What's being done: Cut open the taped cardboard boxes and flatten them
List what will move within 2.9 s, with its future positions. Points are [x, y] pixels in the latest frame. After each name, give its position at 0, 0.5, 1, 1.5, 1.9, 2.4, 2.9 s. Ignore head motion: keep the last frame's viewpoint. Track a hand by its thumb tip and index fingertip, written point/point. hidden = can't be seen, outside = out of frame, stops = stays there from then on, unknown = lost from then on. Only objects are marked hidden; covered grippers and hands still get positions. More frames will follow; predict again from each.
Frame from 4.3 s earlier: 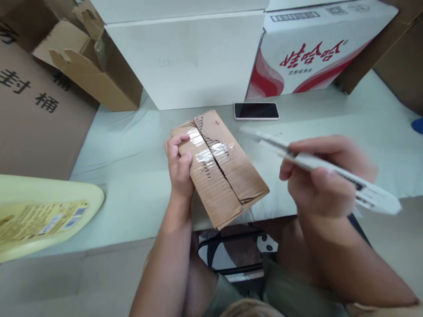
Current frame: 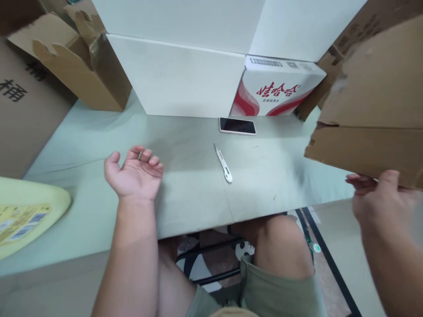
small taped cardboard box: [377, 110] [353, 84] [338, 82] [327, 80] [327, 83] [324, 88] [318, 90]
left hand: [113, 152]/[133, 149] [119, 149]/[145, 148] [127, 141]/[152, 147] [133, 140]/[154, 146] [127, 142]/[150, 148] [127, 141]/[150, 146] [97, 139]/[129, 148]
right hand: [372, 162]/[389, 173] [355, 107]/[350, 109] unknown

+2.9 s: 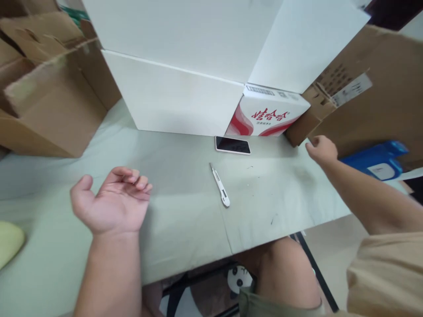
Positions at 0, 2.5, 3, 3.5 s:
small taped cardboard box: hidden [166, 180] [155, 191] [191, 191]
left hand: [76, 167]/[117, 177] outside/[55, 170] [16, 184]/[77, 161] unknown

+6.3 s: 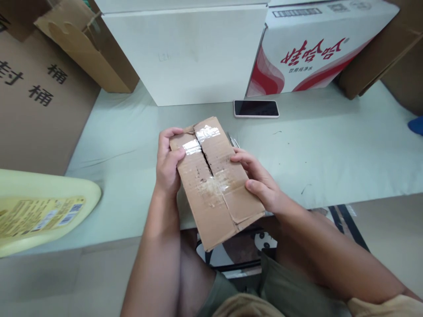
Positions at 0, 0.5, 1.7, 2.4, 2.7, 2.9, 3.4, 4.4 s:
small taped cardboard box: [215, 181] [216, 182] [219, 183] [228, 169] stops
white utility knife: [235, 144] [235, 144] [249, 147] [274, 185] [298, 221] [295, 213] [291, 214] [284, 214]
left hand: [187, 147]/[180, 135] [187, 147]/[179, 136] [184, 152]/[195, 146] [181, 145]/[194, 139] stops
right hand: [241, 183]/[227, 162] [240, 182]/[227, 163] [248, 157]/[240, 149] unknown

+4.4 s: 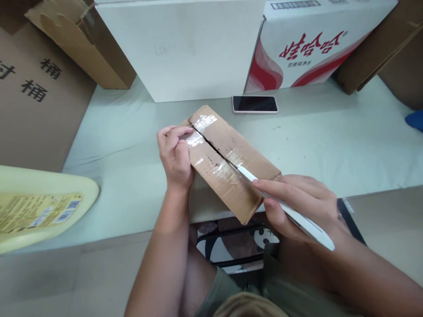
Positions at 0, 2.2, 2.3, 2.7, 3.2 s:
white utility knife: [283, 204] hidden [298, 201] [320, 195] [310, 197]

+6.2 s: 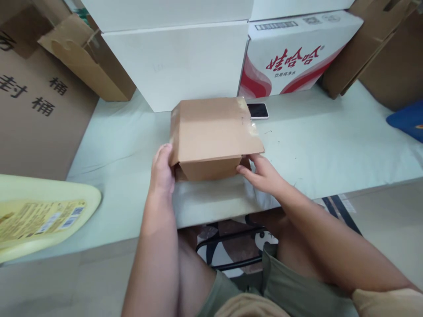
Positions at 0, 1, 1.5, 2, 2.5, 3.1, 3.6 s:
small taped cardboard box: [213, 138] [208, 166] [198, 160] [202, 154] [263, 80] outside [377, 45]
right hand: [237, 167]/[240, 164] [256, 146]/[246, 144] [255, 145]/[252, 151] [253, 144]/[265, 136] [291, 135]/[290, 145] outside [353, 90]/[358, 86]

